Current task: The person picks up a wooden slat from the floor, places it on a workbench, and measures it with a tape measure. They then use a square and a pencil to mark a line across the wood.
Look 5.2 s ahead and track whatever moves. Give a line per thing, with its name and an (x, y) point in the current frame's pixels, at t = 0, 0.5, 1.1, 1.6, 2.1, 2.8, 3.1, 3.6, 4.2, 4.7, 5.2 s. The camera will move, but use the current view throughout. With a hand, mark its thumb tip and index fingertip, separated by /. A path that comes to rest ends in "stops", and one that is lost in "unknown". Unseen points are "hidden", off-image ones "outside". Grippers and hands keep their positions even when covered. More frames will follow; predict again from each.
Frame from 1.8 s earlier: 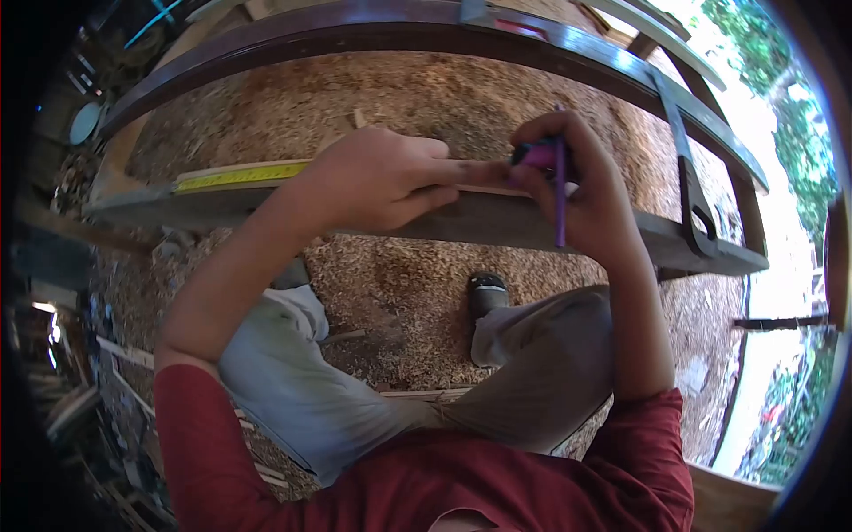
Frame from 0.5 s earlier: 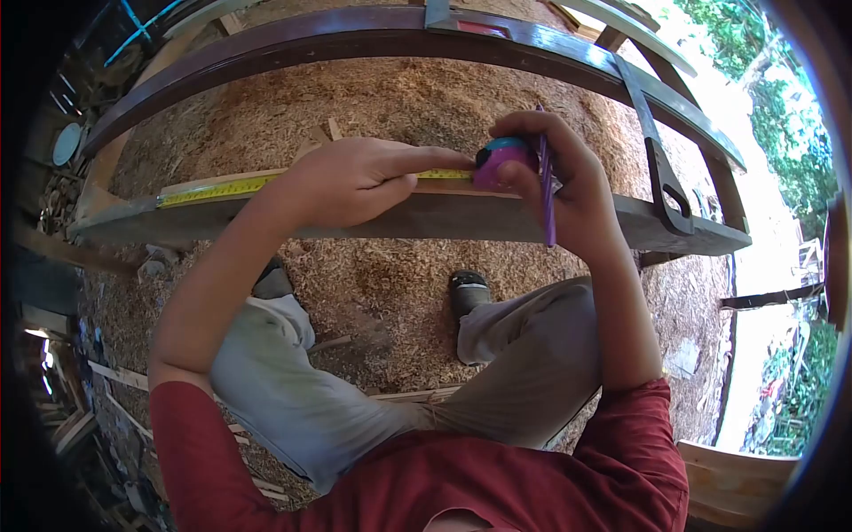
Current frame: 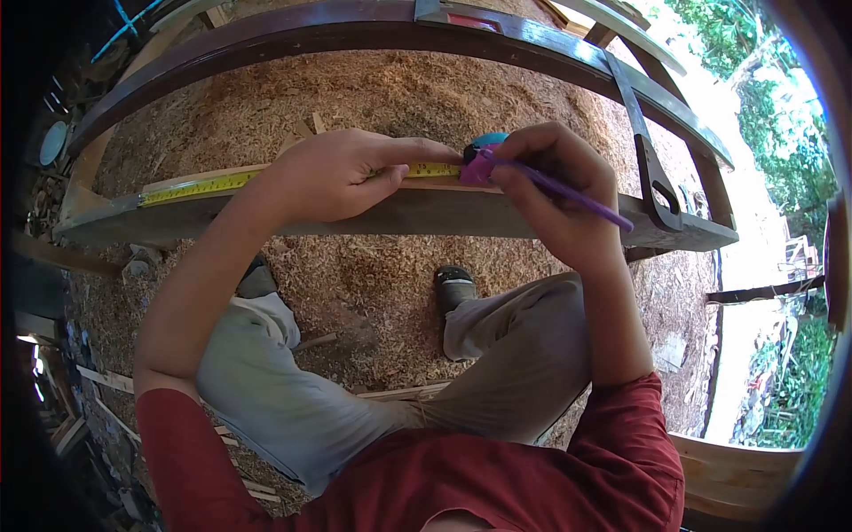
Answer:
purple striped pen: (559, 190) (509, 194) (503, 195) stops
right hand: (504, 171)/(495, 157) (462, 197)/(477, 184) (460, 193)/(472, 184) (458, 195)/(469, 186) unknown

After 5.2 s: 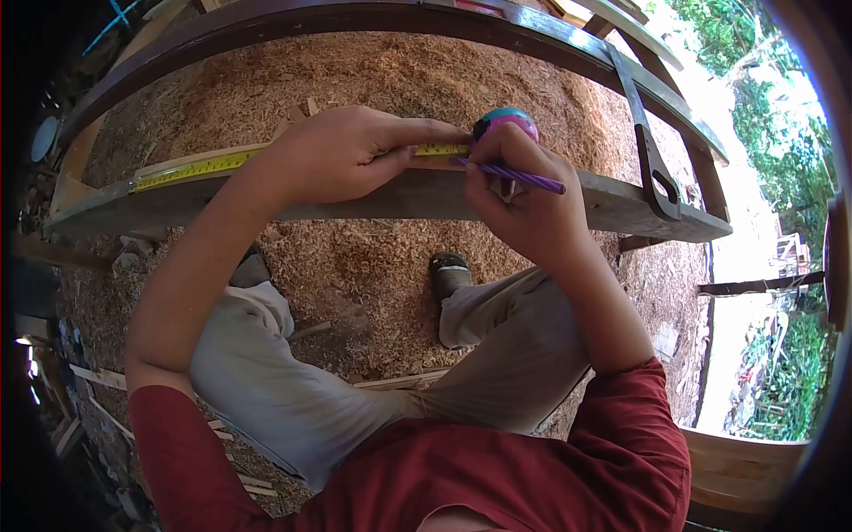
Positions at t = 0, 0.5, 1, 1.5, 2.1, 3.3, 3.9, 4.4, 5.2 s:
pink and teal tape measure: (503, 126) (504, 126) (504, 126) (503, 126) (498, 136) (374, 137) (214, 168) (153, 177) (423, 10)
purple striped pen: (511, 176) (511, 175) (512, 175) (512, 176) (555, 179) (415, 133) (239, 151) (178, 157) hidden
left hand: (406, 163)/(451, 133) (406, 161)/(456, 133) (404, 163)/(453, 136) (404, 162)/(451, 133) (404, 160)/(456, 135) (211, 159)/(230, 114) (172, 200)/(150, 142) (161, 196)/(126, 137) (282, 88)/(295, 55)

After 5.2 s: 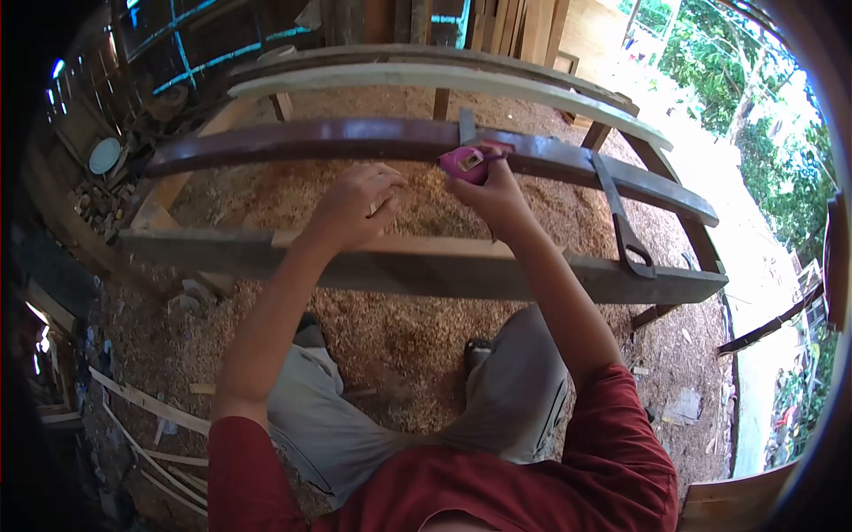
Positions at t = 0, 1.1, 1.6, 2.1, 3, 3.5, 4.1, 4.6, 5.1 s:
pink and teal tape measure: (465, 164) (427, 126) (427, 126) (427, 126) hidden hidden hidden hidden hidden
purple striped pen: hidden hidden (516, 194) (520, 260) (507, 266) stops
steel try square with red handle: (470, 133) (474, 138) (483, 170) (478, 234) (469, 252) stops
light wooden slat: (419, 246) (419, 246) (443, 244) (450, 241) (456, 247) stops
left hand: (392, 202)/(399, 185) (447, 245)/(440, 224) (431, 249)/(437, 234) (451, 254)/(446, 216) (476, 289)/(472, 222) (476, 288)/(468, 225) stops
right hand: (443, 177)/(465, 154) (484, 158)/(483, 138) (497, 202)/(496, 177) (505, 276)/(499, 250) (500, 281)/(489, 262) (497, 283)/(494, 260) (501, 280)/(498, 269) stops

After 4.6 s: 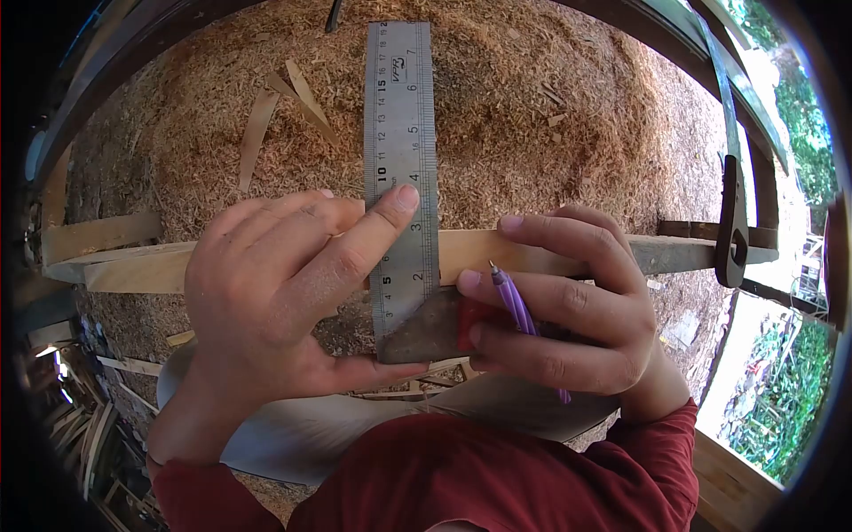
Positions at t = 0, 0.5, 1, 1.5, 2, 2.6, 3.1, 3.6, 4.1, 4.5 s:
purple striped pen: (528, 330) (528, 331) (526, 329) (590, 322) (589, 315) (590, 264) stops
left hand: (422, 367)/(402, 200) (420, 366)/(401, 199) (440, 365)/(401, 193) (429, 355)/(403, 191) (430, 355)/(406, 187) (430, 359)/(404, 184) (429, 366)/(402, 189) (435, 367)/(400, 187) (430, 360)/(399, 188) (433, 361)/(398, 187)
right hand: (489, 347)/(482, 336) (492, 352)/(488, 335) (490, 358)/(490, 334) (506, 366)/(490, 302) (526, 314)/(494, 273) (495, 286)/(502, 269) (491, 293)/(496, 282) (492, 299)/(495, 280) (484, 296)/(498, 280) (485, 288)/(500, 275)

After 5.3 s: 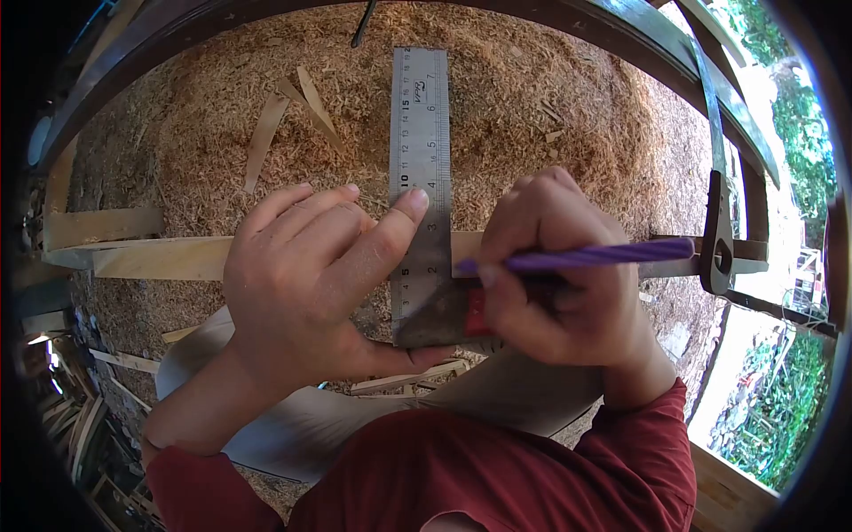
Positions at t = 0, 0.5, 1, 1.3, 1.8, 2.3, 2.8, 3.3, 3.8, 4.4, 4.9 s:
purple striped pen: (575, 257) (577, 243) (566, 238) (574, 255) (575, 249) (576, 248) (560, 271) (532, 318) (643, 278) (644, 293) (629, 302)
steel try square with red handle: (422, 238) (422, 238) (422, 238) (422, 238) (422, 237) (422, 235) (421, 237) (427, 251) (557, 146) (546, 159) (525, 176)
light wooden slat: (382, 257) (383, 257) (383, 257) (383, 259) (382, 258) (383, 259) (382, 265) (375, 324) (399, 369) (413, 377) (413, 329)
left hand: (435, 350)/(419, 195) (436, 350)/(419, 195) (433, 350)/(419, 195) (430, 346)/(420, 195) (430, 341)/(420, 195) (427, 339)/(418, 197) (430, 339)/(418, 197) (434, 346)/(406, 202) (384, 295)/(370, 256) (392, 260)/(397, 185) (399, 273)/(377, 206)
right hand: (489, 275)/(503, 267) (499, 246)/(503, 241) (495, 237)/(503, 238) (487, 265)/(504, 259) (496, 251)/(497, 247) (499, 252)/(499, 244) (480, 268)/(486, 231) (468, 357)/(483, 283) (535, 292)/(607, 213) (542, 299)/(618, 228) (532, 311)/(597, 242)

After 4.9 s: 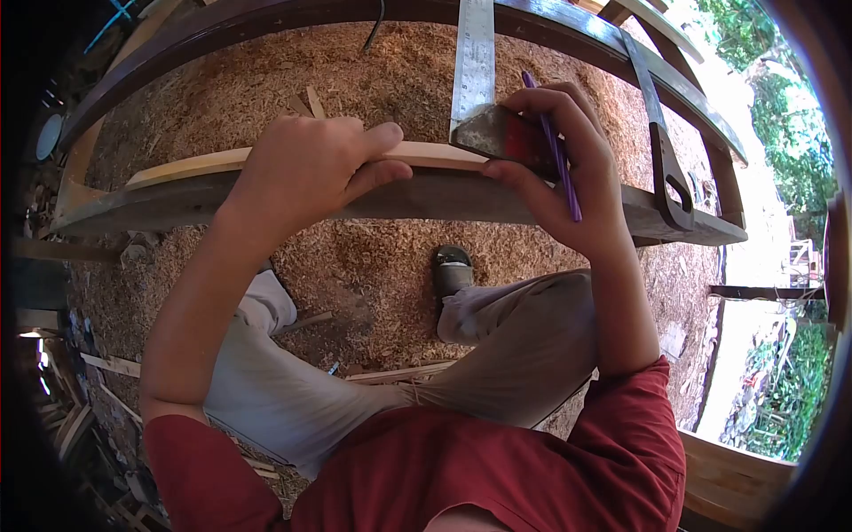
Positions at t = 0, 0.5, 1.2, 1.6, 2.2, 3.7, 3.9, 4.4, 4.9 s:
pink and teal tape measure: hidden hidden hidden outside outside (89, 169) (81, 197) (134, 187) (155, 186)
purple striped pen: (552, 145) (553, 151) (528, 171) (561, 132) outside (95, 135) (72, 182) (118, 181) (144, 183)
steel try square with red handle: (474, 100) (475, 101) (447, 129) (482, 85) outside outside stops
light wooden slat: (403, 153) (403, 141) (388, 150) (396, 157) (340, 158) (118, 225) stops
left hand: (394, 174)/(380, 137) (405, 149)/(339, 161) (393, 171)/(363, 145) (391, 180)/(361, 148) (349, 104)/(332, 86) (87, 161)/(106, 154) (74, 185)/(88, 174) (104, 211)/(104, 196) (116, 207)/(121, 190)
right hand: (487, 167)/(513, 104) (488, 171)/(513, 114) (472, 203)/(485, 139) (501, 156)/(521, 96) outside (102, 191)/(76, 148) (84, 215)/(57, 191) (128, 203)/(104, 192) (154, 201)/(127, 193)

